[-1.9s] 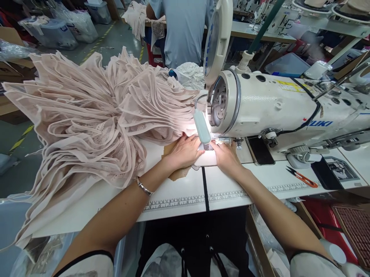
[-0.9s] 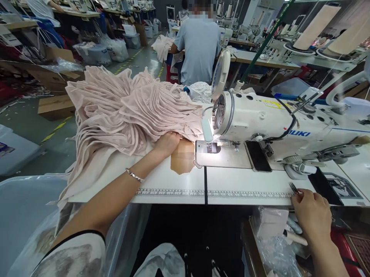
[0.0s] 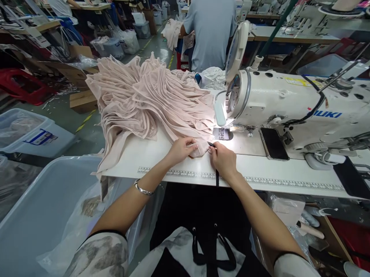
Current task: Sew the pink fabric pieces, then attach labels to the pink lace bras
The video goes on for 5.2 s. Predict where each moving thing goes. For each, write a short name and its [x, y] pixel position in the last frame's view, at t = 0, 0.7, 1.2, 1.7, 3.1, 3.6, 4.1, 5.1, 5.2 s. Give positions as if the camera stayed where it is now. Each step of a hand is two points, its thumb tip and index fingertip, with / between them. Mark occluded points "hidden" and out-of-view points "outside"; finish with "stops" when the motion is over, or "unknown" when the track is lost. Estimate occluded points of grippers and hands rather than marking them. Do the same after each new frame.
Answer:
pile of pink fabric pieces: [149, 102] [146, 136] [153, 151] [155, 146] [152, 133] [151, 136] [151, 135] [148, 139] [148, 139]
orange-handled thread snips: [213, 146] [196, 220] [193, 235] [197, 242] [189, 218] [194, 211] [197, 218] [207, 188] [207, 187]
left hand: [200, 146]/[195, 149] [180, 193]/[177, 193] [184, 208]/[181, 205] [173, 211]/[176, 212] [181, 201]/[178, 204] [183, 202]/[181, 205] [187, 189]/[192, 181] [190, 189]/[192, 186] [195, 187]/[198, 173]
right hand: [211, 145]/[212, 150] [207, 196]/[204, 197] [195, 207]/[194, 220] [196, 211]/[196, 222] [191, 205]/[194, 213] [196, 193]/[195, 201] [198, 204]/[198, 206] [209, 178]/[210, 178] [207, 177]/[208, 177]

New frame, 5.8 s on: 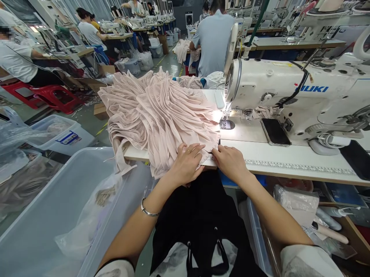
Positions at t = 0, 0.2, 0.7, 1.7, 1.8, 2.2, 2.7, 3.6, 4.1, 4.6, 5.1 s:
orange-handled thread snips: [214, 152] [218, 146] [218, 148] [216, 146] [212, 147] [218, 145] [210, 147] [212, 149] [219, 142] [215, 142] [216, 138]
left hand: [202, 164]/[201, 162] [205, 163]/[204, 157] [211, 156]/[209, 142] [202, 153]/[200, 157] [201, 150]/[201, 151] [199, 150]/[198, 153] [197, 147]/[203, 142] [193, 150]/[197, 154] [194, 151]/[200, 154] [198, 143]/[203, 139] [201, 142]/[202, 145]
right hand: [216, 153]/[215, 156] [220, 149]/[221, 148] [220, 149]/[220, 150] [218, 148]/[218, 148] [215, 148]/[216, 149] [220, 146]/[221, 146] [214, 149]/[214, 150] [213, 151]/[216, 151] [221, 145]/[222, 145] [218, 144]/[218, 145] [222, 139]/[221, 141]

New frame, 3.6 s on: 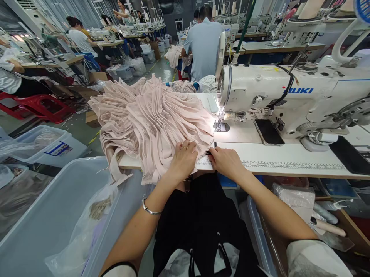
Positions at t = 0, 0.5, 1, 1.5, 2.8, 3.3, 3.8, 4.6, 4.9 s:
pile of pink fabric pieces: [150, 124] [150, 123] [150, 124] [151, 125] [157, 134] [153, 134] [166, 134] [158, 124] [159, 126]
orange-handled thread snips: [209, 153] [215, 145] [212, 146] [213, 141] [153, 65] [170, 124] [168, 133] [174, 187] [196, 170]
left hand: [190, 155]/[194, 158] [191, 156]/[197, 158] [194, 147]/[200, 143] [198, 146]/[198, 149] [137, 148]/[136, 154] unknown
right hand: [210, 154]/[213, 155] [217, 148]/[218, 148] [214, 147]/[215, 148] [218, 142]/[218, 144] [155, 69]/[152, 68] [174, 121]/[170, 123] [173, 132]/[168, 128] [180, 179]/[164, 181] [200, 166]/[187, 164]

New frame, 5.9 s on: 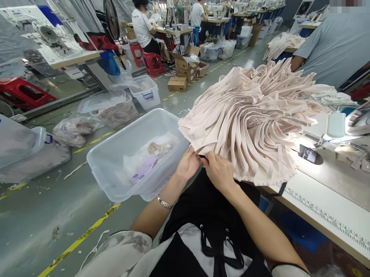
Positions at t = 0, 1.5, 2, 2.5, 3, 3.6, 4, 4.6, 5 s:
orange-handled thread snips: [203, 157] [208, 160] [206, 157] [205, 161] [228, 168] [209, 165] [222, 175] [214, 173] [235, 190]
left hand: [197, 145]/[199, 144] [199, 150]/[201, 144] [199, 148]/[198, 145] [201, 147]/[198, 146] [215, 166]/[212, 164] [201, 155]/[201, 148] [213, 163]/[212, 163] [206, 159]/[203, 157] [224, 170]/[220, 167]
right hand: [203, 156]/[208, 161] [207, 160]/[212, 165] [207, 158]/[211, 162] [205, 163]/[208, 163] [223, 167]/[228, 167] [208, 163]/[212, 167] [218, 175]/[222, 174] [216, 173]/[220, 177] [233, 190]/[232, 190]

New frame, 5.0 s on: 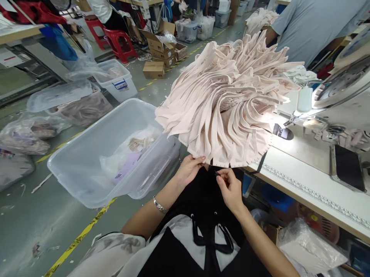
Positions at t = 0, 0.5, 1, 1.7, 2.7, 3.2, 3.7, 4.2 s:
orange-handled thread snips: [219, 175] [219, 179] [242, 180] [265, 173] [276, 145] [281, 133] [266, 150] [221, 175]
left hand: [207, 157]/[203, 155] [201, 156]/[198, 154] [230, 192]/[228, 191] [242, 164]/[253, 160] [261, 148]/[263, 145] [267, 140]/[267, 138] [221, 147]/[221, 149] [190, 157]/[184, 160]
right hand: [217, 175]/[216, 175] [219, 171]/[216, 181] [244, 174]/[237, 181] [266, 167]/[259, 176] [278, 145]/[279, 149] [278, 136]/[279, 140] [265, 151]/[266, 152] [218, 172]/[216, 174]

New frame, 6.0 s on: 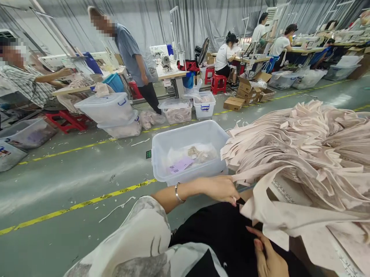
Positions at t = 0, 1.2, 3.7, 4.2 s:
pile of pink fabric pieces: [306, 162] [326, 166] [311, 158] [339, 159]
orange-handled thread snips: hidden [268, 240] [294, 132] [271, 188]
left hand: [241, 211]/[232, 210] [265, 206]/[256, 205] [257, 137]/[251, 137] [244, 154]/[246, 153]
right hand: [252, 237]/[247, 233] [276, 236]/[261, 230] [310, 135]/[299, 132] [285, 184]/[266, 180]

